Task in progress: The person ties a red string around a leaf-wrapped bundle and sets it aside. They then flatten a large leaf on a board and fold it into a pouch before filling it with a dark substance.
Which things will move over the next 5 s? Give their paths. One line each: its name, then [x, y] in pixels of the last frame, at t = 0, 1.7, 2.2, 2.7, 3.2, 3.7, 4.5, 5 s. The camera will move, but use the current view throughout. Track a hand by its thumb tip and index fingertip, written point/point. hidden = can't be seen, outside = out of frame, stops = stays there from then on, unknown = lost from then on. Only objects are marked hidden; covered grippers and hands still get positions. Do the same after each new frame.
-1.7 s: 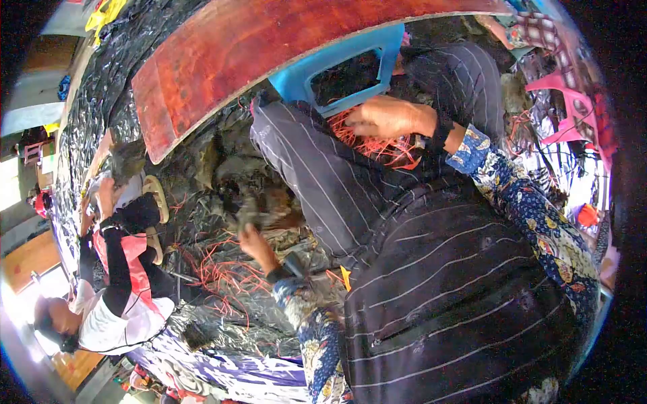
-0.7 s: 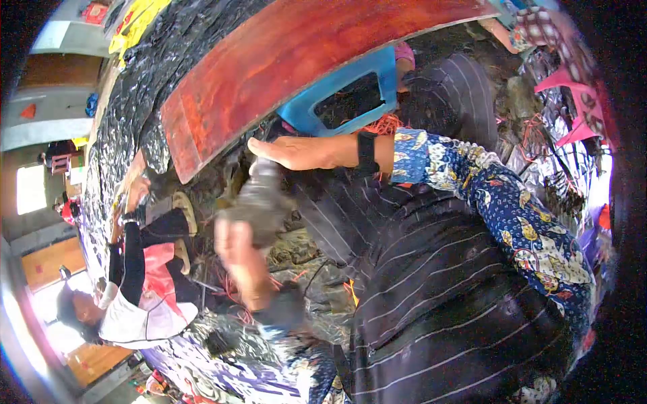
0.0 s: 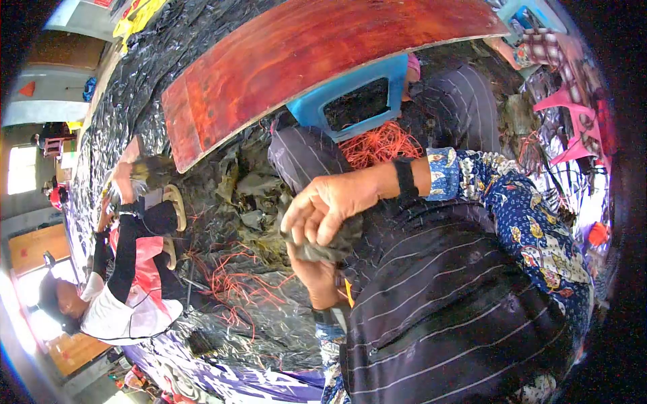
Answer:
large dark green leaf: [329, 240] hidden [295, 106] [291, 78] [291, 103] [309, 105] [310, 115] [294, 77]

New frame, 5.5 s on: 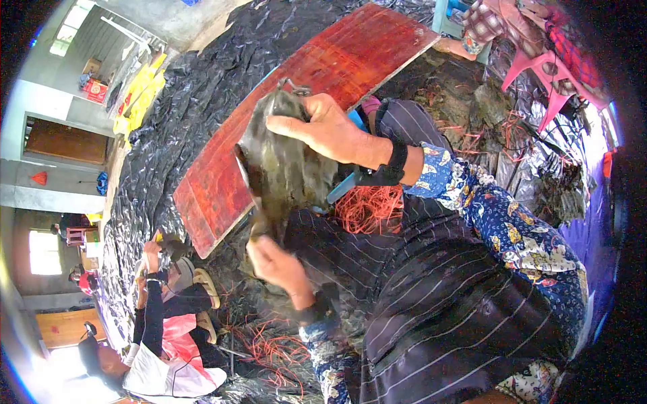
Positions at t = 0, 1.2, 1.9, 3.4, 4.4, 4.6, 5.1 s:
large dark green leaf: [285, 170] [233, 176] [311, 88] [274, 133] [265, 135] [266, 139] [277, 141]
left hand: [265, 240]/[252, 230] [188, 277]/[186, 275] [265, 124]/[253, 104] [252, 237]/[243, 238] [190, 243]/[179, 242] [202, 254]/[192, 250] [192, 242]/[190, 244]
right hand: [271, 124]/[268, 129] [237, 89]/[228, 91] [390, 26]/[397, 30] [317, 86]/[301, 70] stops

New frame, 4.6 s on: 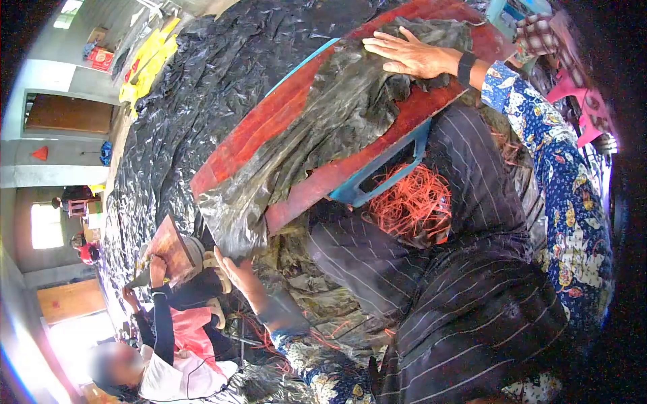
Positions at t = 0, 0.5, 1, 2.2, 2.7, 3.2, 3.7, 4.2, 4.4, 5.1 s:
large dark green leaf: [321, 126] [321, 125] [333, 113] [335, 114] [346, 92] [347, 95] [336, 126] [333, 110] [335, 136] [305, 144]
left hand: [229, 255]/[215, 249] [214, 239]/[212, 240] [314, 175]/[306, 160] [278, 134]/[272, 125] [279, 129]/[277, 128] [261, 121]/[256, 113] [308, 156]/[289, 134] [311, 156]/[289, 132] [312, 156]/[287, 134] [212, 191]/[204, 183]

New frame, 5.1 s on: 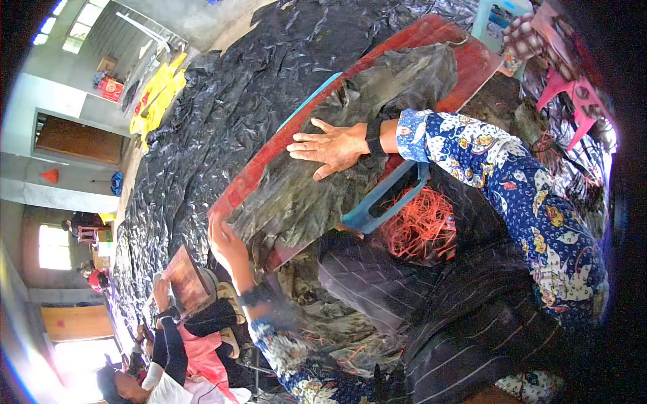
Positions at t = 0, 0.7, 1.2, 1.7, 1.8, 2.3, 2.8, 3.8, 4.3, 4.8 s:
large dark green leaf: [313, 177] [306, 169] [302, 167] [297, 168] [295, 169] [299, 177] [306, 194] [433, 108] stops
left hand: [228, 222]/[220, 215] [241, 205]/[235, 197] [237, 204]/[235, 197] [231, 195]/[229, 187] [224, 200]/[219, 190] [235, 230]/[222, 219] [289, 244]/[282, 238] [285, 230]/[259, 213] [305, 203]/[282, 186] [304, 204]/[283, 186]

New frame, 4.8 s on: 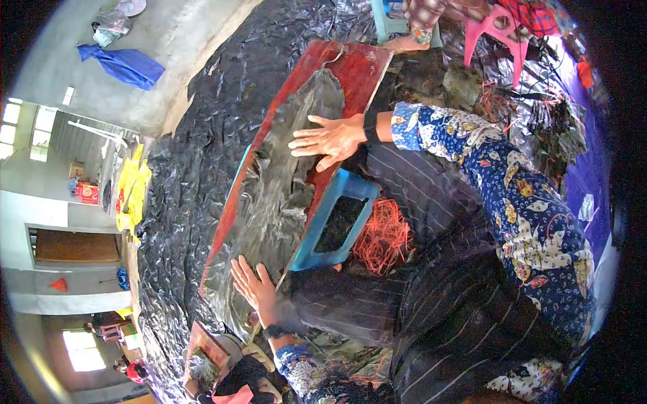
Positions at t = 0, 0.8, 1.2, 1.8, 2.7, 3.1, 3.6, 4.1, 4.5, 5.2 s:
left hand: [259, 266]/[239, 257] [259, 266]/[239, 257] [261, 267]/[239, 258] [261, 266]/[240, 257] [268, 245]/[246, 233] [266, 244]/[245, 233] [266, 243]/[245, 232] [307, 206]/[287, 182] [340, 163]/[329, 147] [326, 183]/[315, 167]
right hand: [321, 170]/[293, 154] [314, 156]/[287, 138] [287, 184]/[263, 170] [311, 116]/[297, 95] [332, 122]/[313, 100] [363, 119]/[340, 101] [366, 147]/[339, 128] [323, 99]/[305, 88] [323, 116]/[307, 100] [324, 113]/[309, 99]

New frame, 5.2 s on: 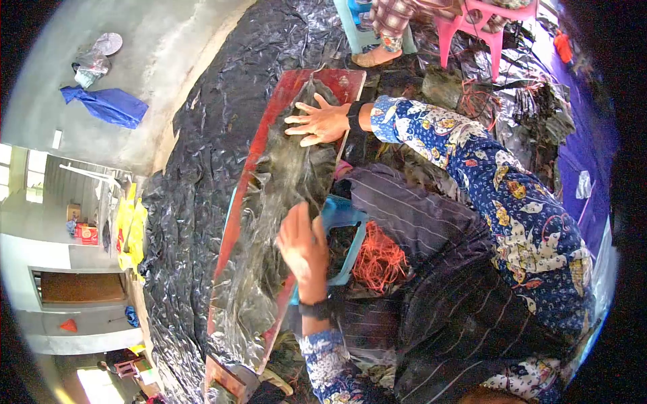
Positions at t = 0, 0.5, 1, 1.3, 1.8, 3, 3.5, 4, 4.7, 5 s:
large dark green leaf: [271, 217] [271, 217] [271, 217] [271, 217] [271, 217] [271, 217] [271, 217] [271, 217] [264, 257] [266, 255]
left hand: [314, 221]/[301, 207] [263, 278]/[243, 270] stops
right hand: [304, 147]/[288, 133] [281, 188]/[263, 170] [276, 164]/[262, 143] [269, 217]/[247, 202] [268, 187]/[244, 167] [343, 263]/[301, 247] [305, 289]/[266, 276] unknown

